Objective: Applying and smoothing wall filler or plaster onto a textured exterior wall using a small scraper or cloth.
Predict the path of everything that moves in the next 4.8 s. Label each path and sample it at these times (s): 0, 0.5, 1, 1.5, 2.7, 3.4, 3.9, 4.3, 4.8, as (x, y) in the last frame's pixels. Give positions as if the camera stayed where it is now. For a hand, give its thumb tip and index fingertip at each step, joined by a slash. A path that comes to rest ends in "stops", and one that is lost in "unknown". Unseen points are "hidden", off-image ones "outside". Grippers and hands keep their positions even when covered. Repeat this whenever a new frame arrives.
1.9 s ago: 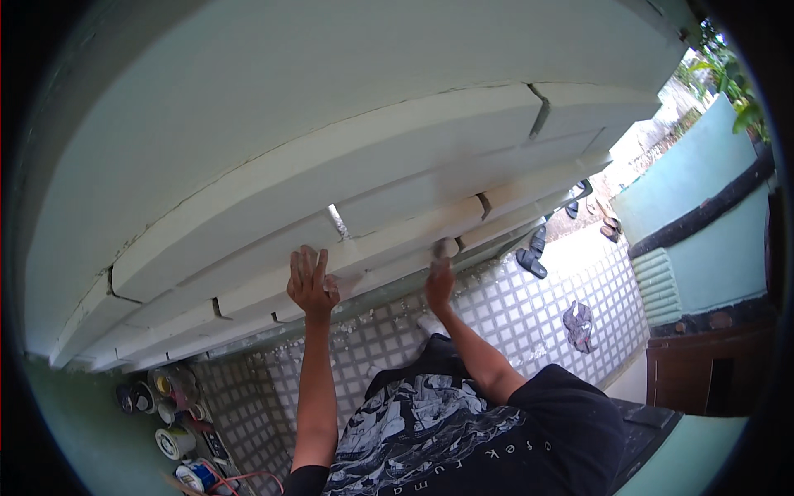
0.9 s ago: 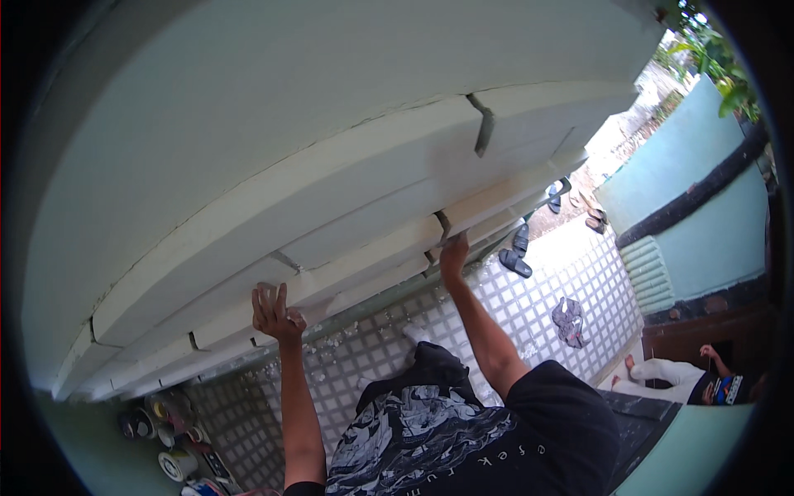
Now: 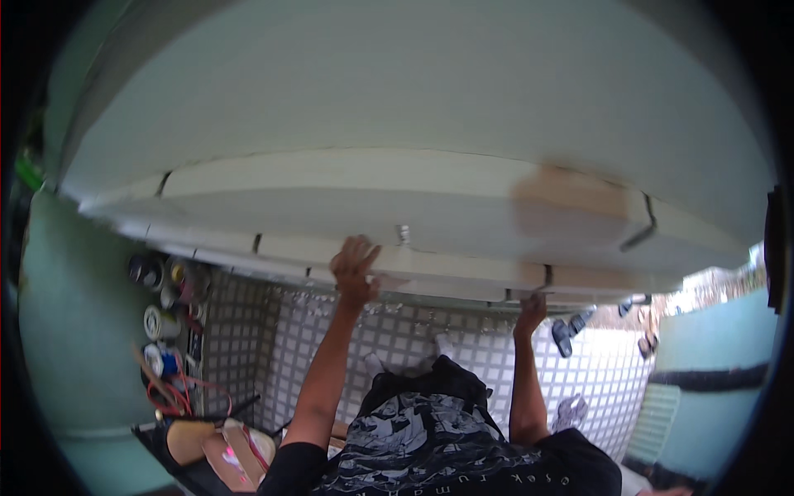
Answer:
white plaster-coated scraper: (536, 295) (474, 289) (395, 282) (383, 271) (399, 282) (391, 269) (367, 265) (360, 273) (341, 300)
thin grey scraper blade: (349, 318) (343, 336) (351, 371) (349, 375) (350, 378) (350, 377) (346, 380) (358, 412) (296, 400)
left hand: (380, 274)/(374, 246) (354, 342)/(345, 323) (349, 376)/(345, 368) (354, 381)/(350, 374) (363, 390)/(360, 383) (356, 389)/(352, 378) (361, 396)/(357, 387) (354, 411)/(353, 404) (297, 398)/(290, 389)
right hand: (528, 298)/(528, 295) (467, 295)/(467, 282) (401, 301)/(383, 285) (387, 283)/(387, 276) (411, 293)/(402, 278) (403, 289)/(392, 274) (378, 285)/(369, 267) (371, 284)/(362, 272) (351, 311)/(343, 295)

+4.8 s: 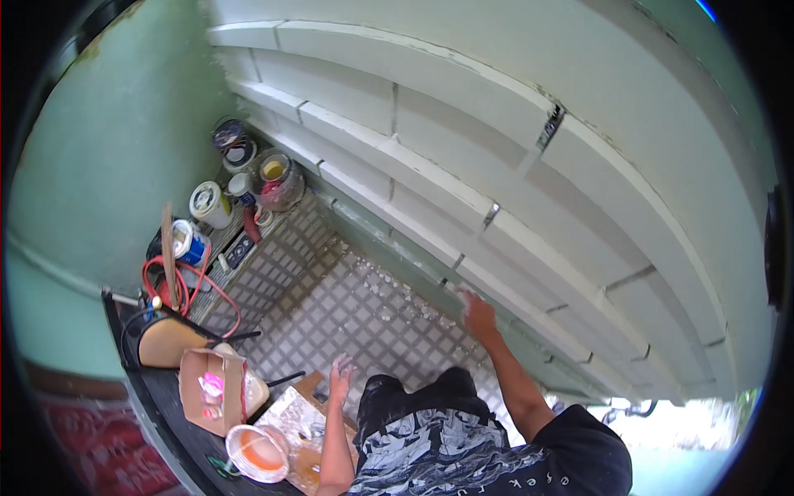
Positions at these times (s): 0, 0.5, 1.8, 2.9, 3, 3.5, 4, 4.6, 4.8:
white plaster-coated scraper: (463, 298) (492, 253) (445, 256) (420, 247) (418, 241) (400, 255) (409, 223) (406, 223) (409, 233)
thin grey scraper blade: (345, 368) (321, 341) hidden hidden hidden hidden hidden hidden hidden
left hand: (349, 367)/(344, 354) (322, 338)/(323, 331) (331, 254)/(325, 229) (360, 155)/(359, 129) stops
right hand: (466, 312)/(468, 294) (484, 269)/(485, 254) (445, 268)/(445, 255) (424, 263)/(426, 249) (419, 255)/(422, 240) (404, 264)/(406, 260) (407, 228)/(409, 222) (404, 233)/(403, 222) (412, 245)/(411, 235)

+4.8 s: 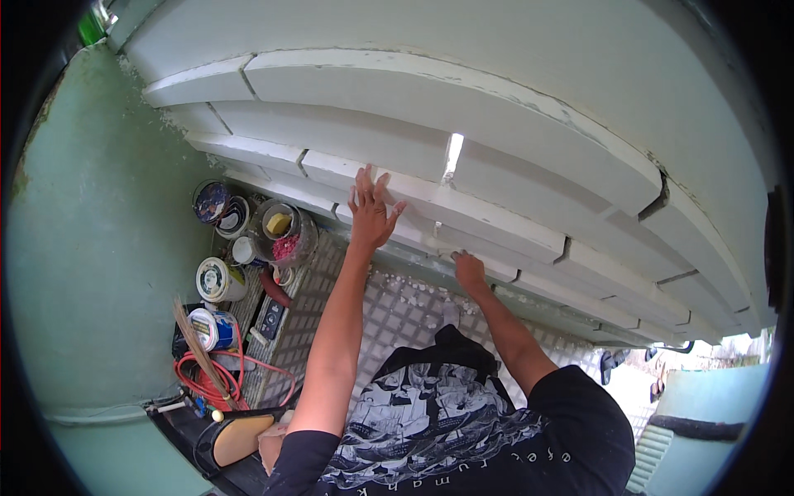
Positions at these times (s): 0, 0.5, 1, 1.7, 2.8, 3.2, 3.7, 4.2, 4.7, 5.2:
white plaster-coated scraper: (452, 257) (467, 243) (447, 255) (421, 221) (425, 226) (414, 237) (412, 259) (409, 222) (402, 219) (394, 216)
right hand: (459, 268)/(455, 258) (458, 256)/(457, 242) (447, 270)/(445, 259) (421, 233)/(419, 222) (423, 240)/(422, 230) (415, 249)/(412, 237) (417, 274)/(415, 263) (406, 235)/(403, 228) (393, 236)/(387, 231) (391, 234)/(384, 230)

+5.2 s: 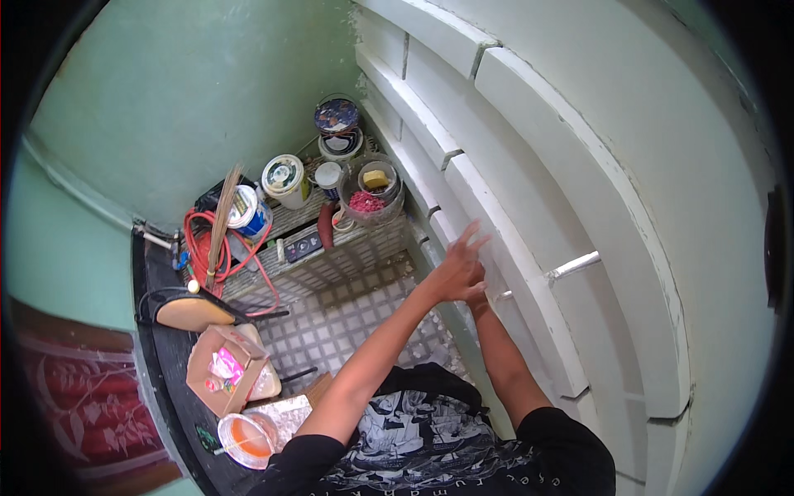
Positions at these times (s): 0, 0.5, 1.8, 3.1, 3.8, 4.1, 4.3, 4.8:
white plaster-coated scraper: (472, 256) (468, 249) (430, 198) (395, 160) (379, 111) (377, 145) (371, 183) (435, 141)
thin grey scraper blade: hidden hidden (349, 256) (317, 260) (313, 277) (314, 271) (306, 271) (306, 256)
left hand: (476, 288)/(481, 241) (363, 323)/(335, 289) (353, 255)/(353, 239) (313, 266)/(320, 262) (313, 282)/(317, 277) (313, 277)/(317, 272) (305, 277)/(308, 270) (304, 261)/(308, 255)
right hand: (457, 266)/(453, 259) (468, 262)/(466, 249) (432, 212)/(429, 200) (394, 171)/(391, 166) (376, 128)/(375, 125) (377, 158)/(378, 153) (376, 196)/(373, 185) (431, 163)/(431, 143)

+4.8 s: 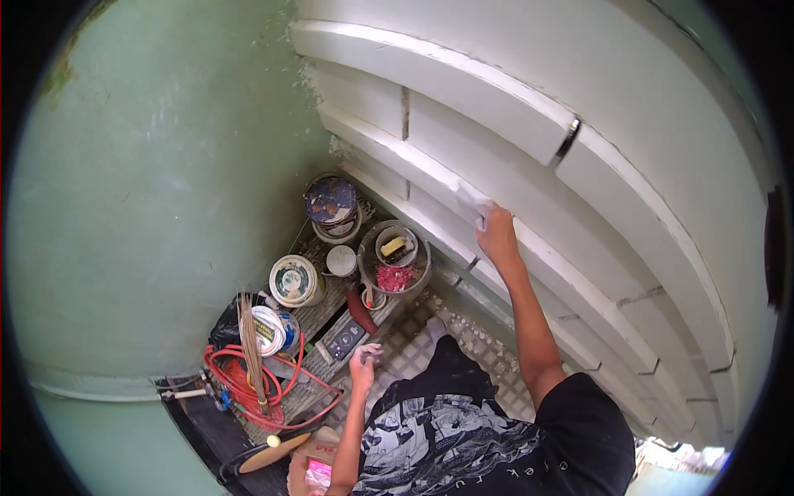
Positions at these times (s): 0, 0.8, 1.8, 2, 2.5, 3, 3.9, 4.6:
white plaster-coated scraper: (473, 201) (556, 276) (594, 323) (607, 319) (619, 356) (637, 377) (651, 391) (664, 393)
thin grey scraper blade: (370, 355) (385, 366) (447, 418) (459, 424) (489, 434) (476, 446) (547, 430) (548, 424)
left hand: (369, 360)/(372, 353) (385, 371)/(389, 367) (448, 419)/(448, 414) (460, 425)/(461, 421) (490, 436)/(494, 431) (478, 444)/(476, 437) (548, 431)/(551, 425) (551, 424)/(551, 421)
right hand: (476, 227)/(469, 205) (556, 307)/(547, 290) (596, 334)/(590, 319) (607, 338)/(605, 322) (620, 373)/(620, 360) (638, 390)/(637, 381) (653, 397)/(654, 393) (655, 405)/(663, 388)

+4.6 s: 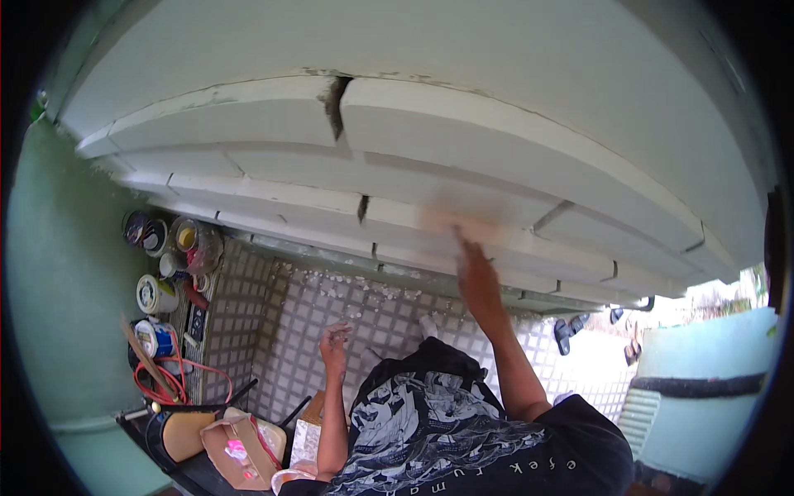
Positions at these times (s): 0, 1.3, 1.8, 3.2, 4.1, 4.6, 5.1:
white plaster-coated scraper: (462, 238) (565, 264) (600, 283) (594, 350) (734, 278) (731, 278) (691, 252)
thin grey scraper blade: (339, 334) (415, 250) (414, 246) hidden hidden (659, 229) (651, 232)
left hand: (341, 332)/(344, 329) (419, 256)/(426, 222) (422, 242)/(414, 222) (485, 302)/(494, 279) (690, 257)/(697, 230) (659, 237)/(663, 205) (652, 240)/(652, 207)
right hand: (455, 262)/(453, 233) (559, 287)/(562, 273) (597, 288)/(604, 279) (598, 355)/(593, 339) (730, 279)/(735, 274) (730, 276)/(732, 267) (688, 258)/(697, 241)

